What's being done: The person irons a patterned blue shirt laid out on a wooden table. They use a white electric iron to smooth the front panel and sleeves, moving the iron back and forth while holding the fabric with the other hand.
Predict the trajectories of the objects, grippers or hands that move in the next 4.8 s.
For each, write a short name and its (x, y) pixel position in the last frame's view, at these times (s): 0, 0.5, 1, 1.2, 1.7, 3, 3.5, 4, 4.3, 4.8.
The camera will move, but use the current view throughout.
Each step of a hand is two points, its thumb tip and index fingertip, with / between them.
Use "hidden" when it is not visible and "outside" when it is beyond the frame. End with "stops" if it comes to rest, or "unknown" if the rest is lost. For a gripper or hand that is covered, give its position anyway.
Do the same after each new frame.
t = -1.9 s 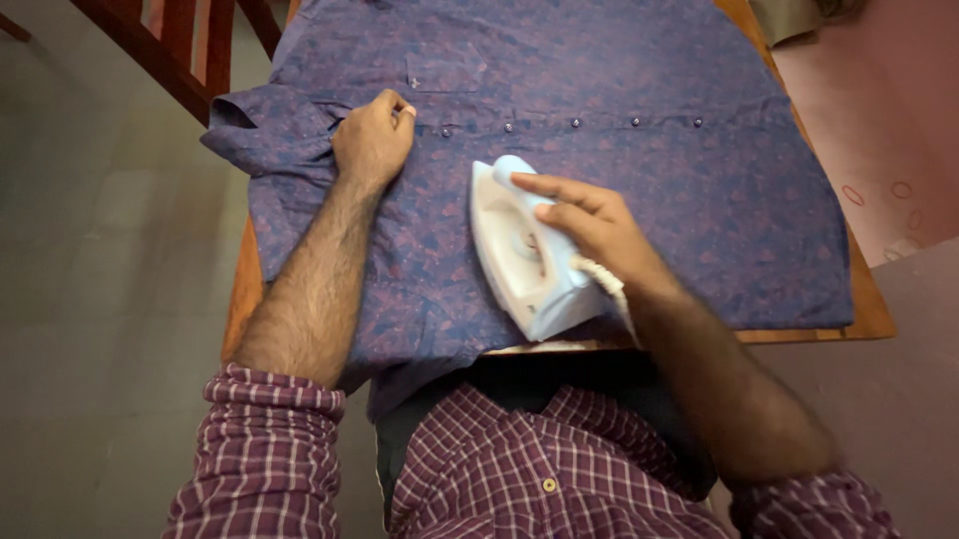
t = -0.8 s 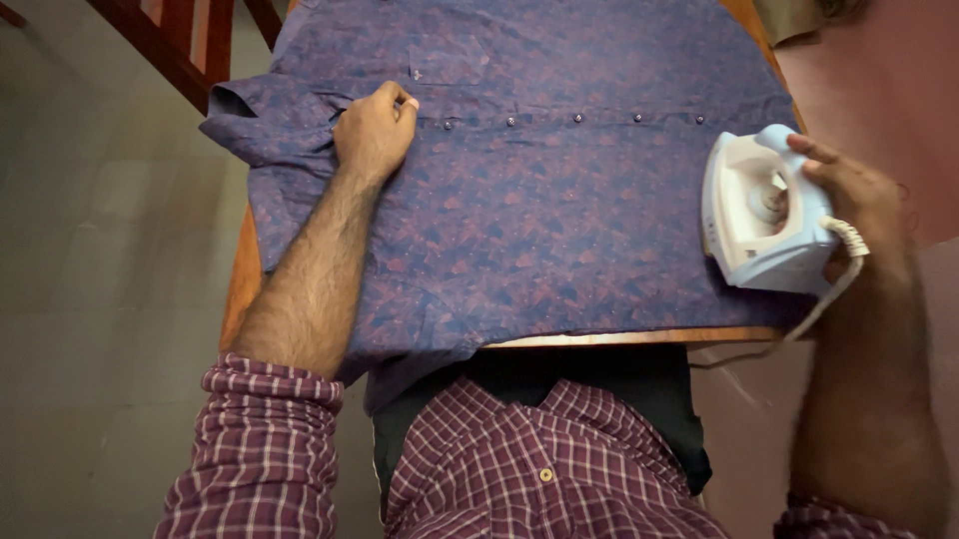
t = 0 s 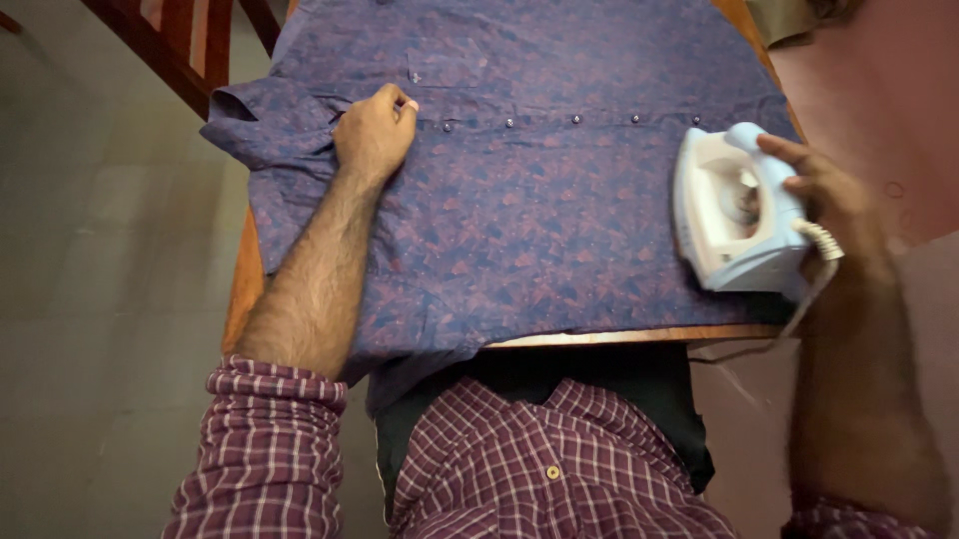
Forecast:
white and blue electric iron: (737, 211) (515, 246) (598, 224) (661, 213) (770, 209) (524, 240) (665, 213) (755, 208) (784, 210) (789, 210)
left hand: (413, 104)/(403, 104) (415, 105)/(405, 105) (415, 104)/(405, 105) (412, 103)/(402, 103) (413, 102)/(403, 104) (407, 92)/(402, 110) (409, 95)/(398, 109) (413, 100)/(402, 107) (411, 98)/(402, 104) (437, 133)/(417, 97)
right hand: (789, 184)/(762, 144) (532, 215)/(500, 178) (625, 193)/(597, 162) (702, 179)/(674, 152) (830, 171)/(804, 152) (538, 209)/(503, 181) (707, 178)/(675, 154) (817, 173)/(786, 160) (845, 177)/(817, 156) (850, 177)/(824, 148)

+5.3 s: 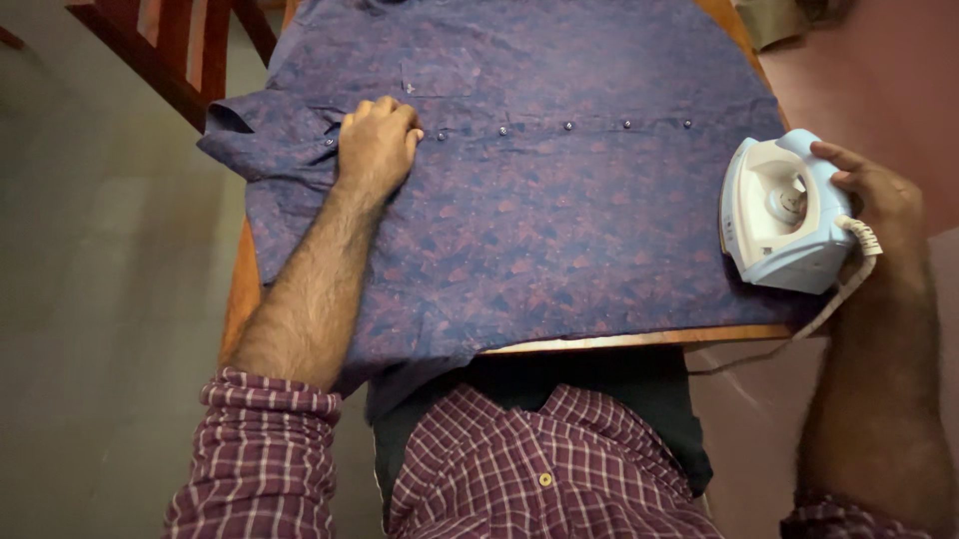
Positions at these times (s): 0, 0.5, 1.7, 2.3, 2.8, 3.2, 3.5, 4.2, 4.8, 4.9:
white and blue electric iron: (784, 213) (644, 198) (677, 211) (775, 203) (735, 208) (553, 237) (488, 262) (694, 218) (789, 215) (788, 214)
right hand: (845, 180)/(816, 156) (695, 171)/(668, 137) (724, 173)/(690, 151) (832, 163)/(804, 137) (786, 166)/(766, 144) (582, 204)/(559, 177) (496, 220)/(468, 199) (735, 176)/(715, 161) (852, 177)/(833, 159) (849, 176)/(832, 157)

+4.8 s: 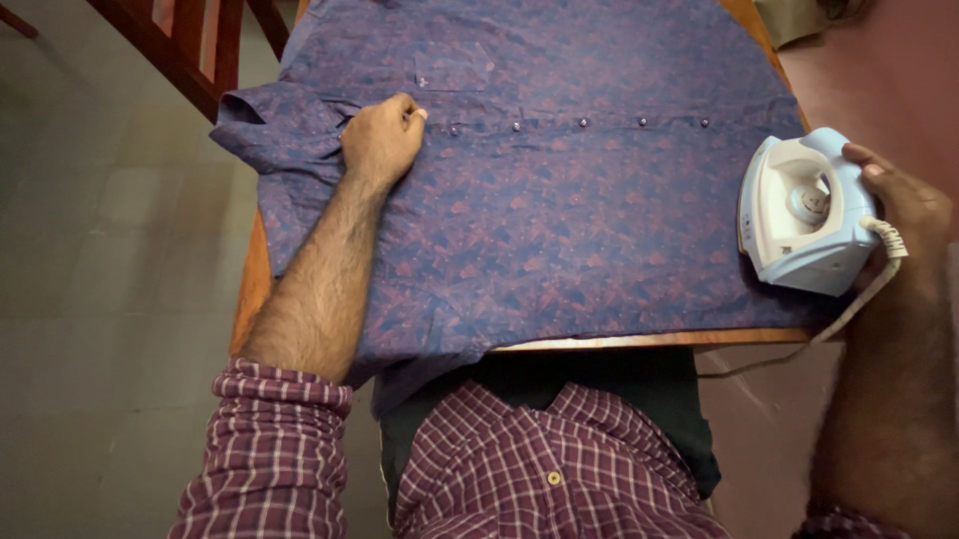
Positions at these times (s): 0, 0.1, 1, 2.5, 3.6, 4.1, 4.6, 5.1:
white and blue electric iron: (805, 214) (804, 213) (531, 259) (834, 257) (576, 211) (496, 226) (628, 209) (709, 207)
patterned blue shirt: (547, 156) (546, 155) (548, 156) (544, 154) (520, 155) (543, 150) stops
right hand: (872, 177)/(853, 158) (869, 176)/(852, 156) (541, 222)/(517, 199) (899, 233)/(881, 212) (615, 168)/(596, 147) (502, 179)/(478, 166) (659, 161)/(636, 151) (753, 161)/(729, 148)

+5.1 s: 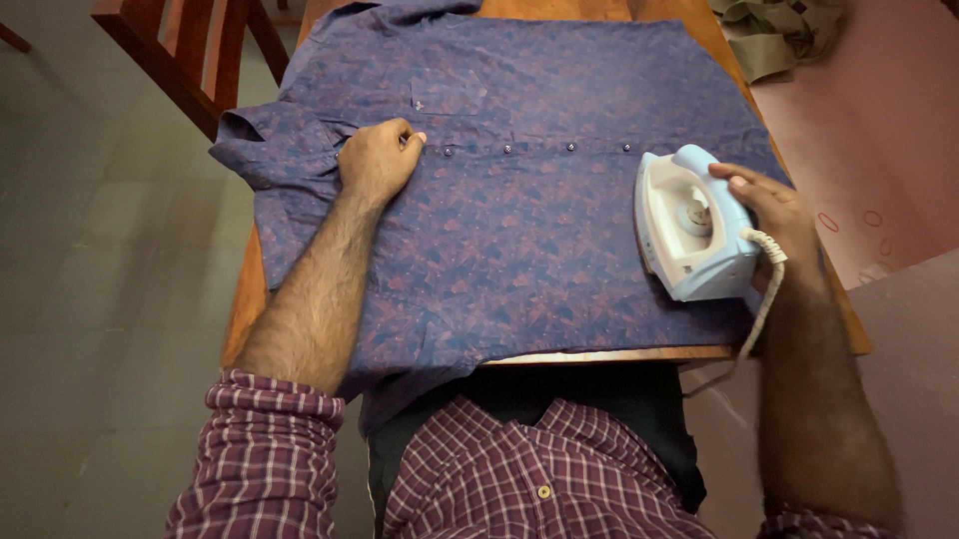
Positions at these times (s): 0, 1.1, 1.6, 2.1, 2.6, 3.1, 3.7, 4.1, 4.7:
white and blue electric iron: (695, 226) (773, 223) (768, 222) (777, 221) stops
left hand: (422, 136)/(409, 140) (422, 137)/(409, 141) (417, 136)/(405, 138) (389, 136)/(380, 129) (395, 160)/(387, 151) (389, 140)/(379, 140) (386, 127)/(377, 128) (389, 129)/(375, 126) (395, 134)/(339, 96)
right hand: (735, 184)/(713, 171) (831, 180)/(814, 167) (824, 178)/(809, 166) (832, 177)/(816, 163) stops

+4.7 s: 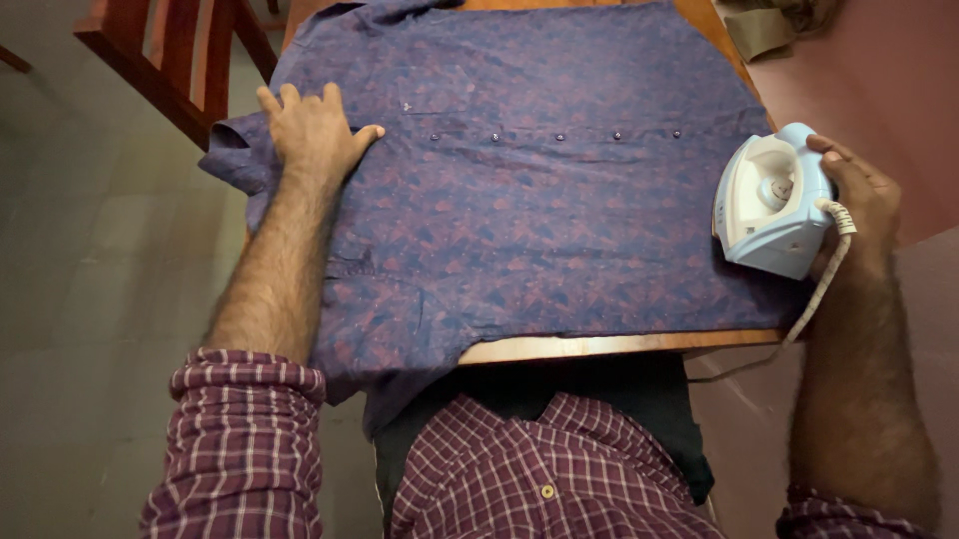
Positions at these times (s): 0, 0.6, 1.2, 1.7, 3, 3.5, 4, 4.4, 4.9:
white and blue electric iron: (773, 204) (772, 203) (772, 203) (762, 205) (549, 224) (656, 216) (746, 214) (783, 214) (691, 213)
left hand: (382, 132)/(324, 96) (382, 129)/(366, 125) (421, 153)/(388, 138) (416, 164)/(393, 141) (431, 179)/(388, 128) stops
right hand: (830, 159)/(814, 144) (829, 157)/(812, 143) (828, 158)/(813, 144) (808, 156)/(796, 140) (560, 186)/(543, 165) (678, 177)/(664, 158) (785, 173)/(770, 159) (827, 173)/(816, 158) (731, 176)/(719, 154)

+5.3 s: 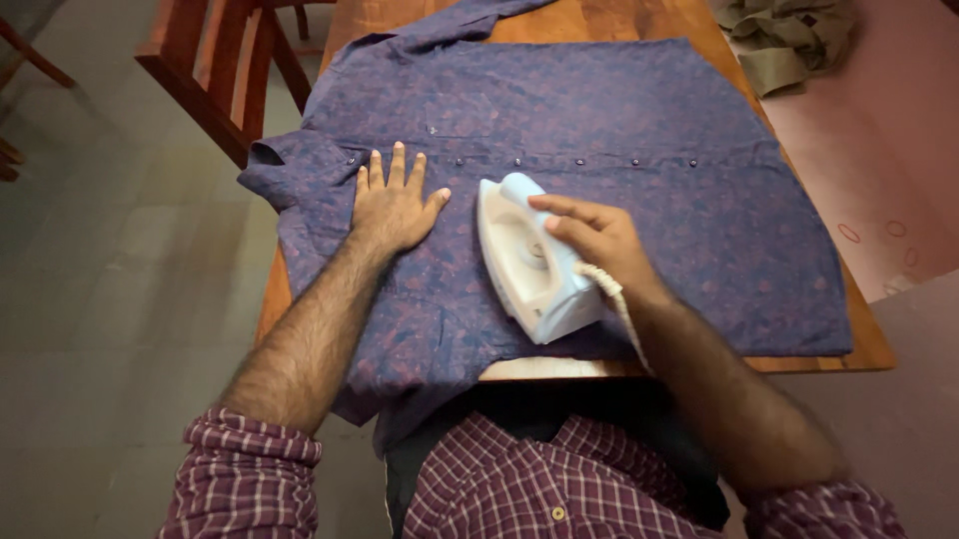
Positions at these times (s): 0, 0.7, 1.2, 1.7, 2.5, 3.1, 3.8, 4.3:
white and blue electric iron: (538, 259) (556, 259) (678, 247) (767, 250) (596, 263) (569, 273) (566, 261) (571, 237)
right hand: (551, 225)/(535, 204) (563, 222)/(547, 202) (706, 211)/(694, 191) (808, 210)/(795, 195) (617, 247)/(587, 208) (578, 251)/(543, 199) (539, 252)/(536, 209) (542, 227)/(546, 186)

